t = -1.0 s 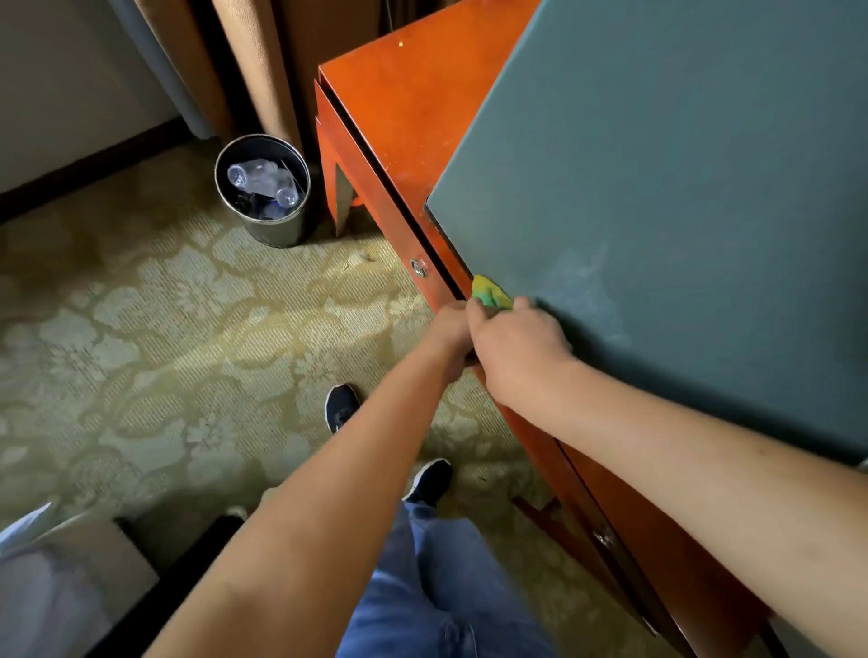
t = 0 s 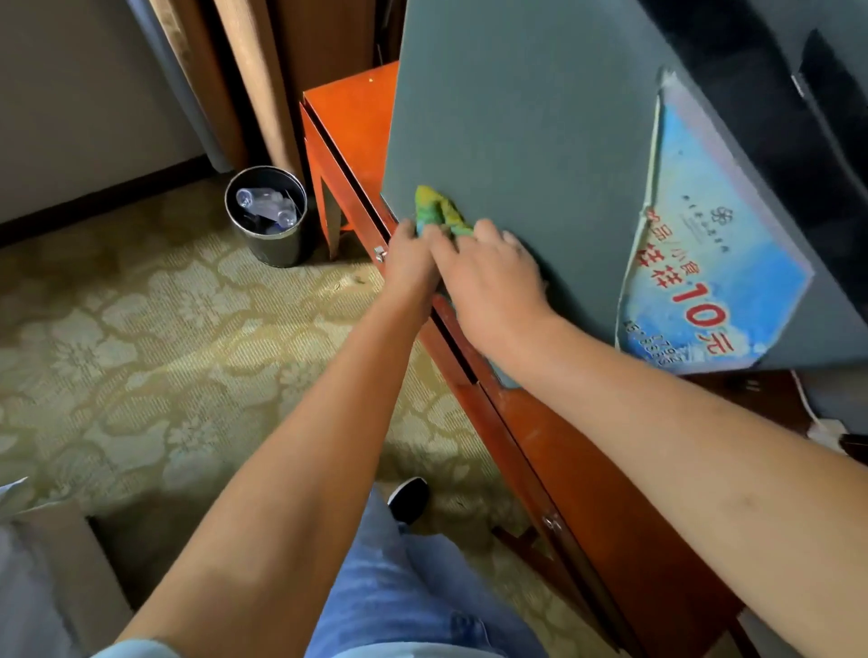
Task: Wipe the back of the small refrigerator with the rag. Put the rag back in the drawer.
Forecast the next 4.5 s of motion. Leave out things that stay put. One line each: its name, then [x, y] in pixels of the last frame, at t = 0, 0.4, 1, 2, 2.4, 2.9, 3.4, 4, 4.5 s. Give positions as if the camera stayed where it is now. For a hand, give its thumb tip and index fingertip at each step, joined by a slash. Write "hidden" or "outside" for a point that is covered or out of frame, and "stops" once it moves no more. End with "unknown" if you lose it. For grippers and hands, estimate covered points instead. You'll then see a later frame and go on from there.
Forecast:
green and yellow rag: [439, 214] [491, 251] [508, 332] [436, 280] [500, 384] [402, 233] [395, 223] [499, 271] [516, 474]
left hand: [448, 238]/[443, 235] [495, 269]/[489, 275] [518, 341]/[510, 340] [442, 291]/[442, 291] [505, 394]/[508, 397] [407, 252]/[410, 253] [404, 240]/[405, 242] [498, 279]/[489, 281] [512, 429]/[515, 433]
right hand: [462, 273]/[441, 214] [529, 323]/[489, 264] [556, 395]/[504, 341] [469, 331]/[447, 288] [530, 438]/[500, 383] [417, 272]/[404, 237] [414, 256]/[402, 221] [533, 375]/[511, 307] [525, 574]/[514, 561]

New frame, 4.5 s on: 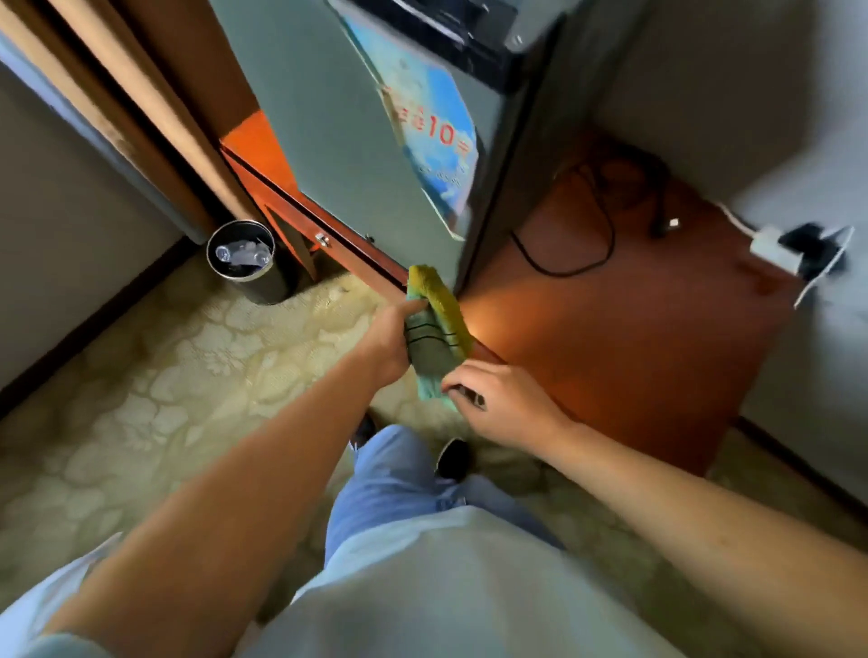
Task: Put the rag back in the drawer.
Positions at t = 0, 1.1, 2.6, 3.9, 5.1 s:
green and yellow rag: [435, 334] [457, 398] [476, 396] [524, 406] hidden
red-brown wooden drawer with metal knob: hidden [537, 399] [517, 440] [508, 451] [541, 407]
left hand: [428, 307]/[440, 315] [486, 388]/[488, 364] [517, 401]/[519, 387] [500, 421]/[497, 408] [514, 445]/[518, 420]
right hand: [454, 393]/[443, 388] [524, 403]/[527, 403] [510, 474]/[503, 479] [516, 437]/[529, 415] [530, 433]/[530, 429]

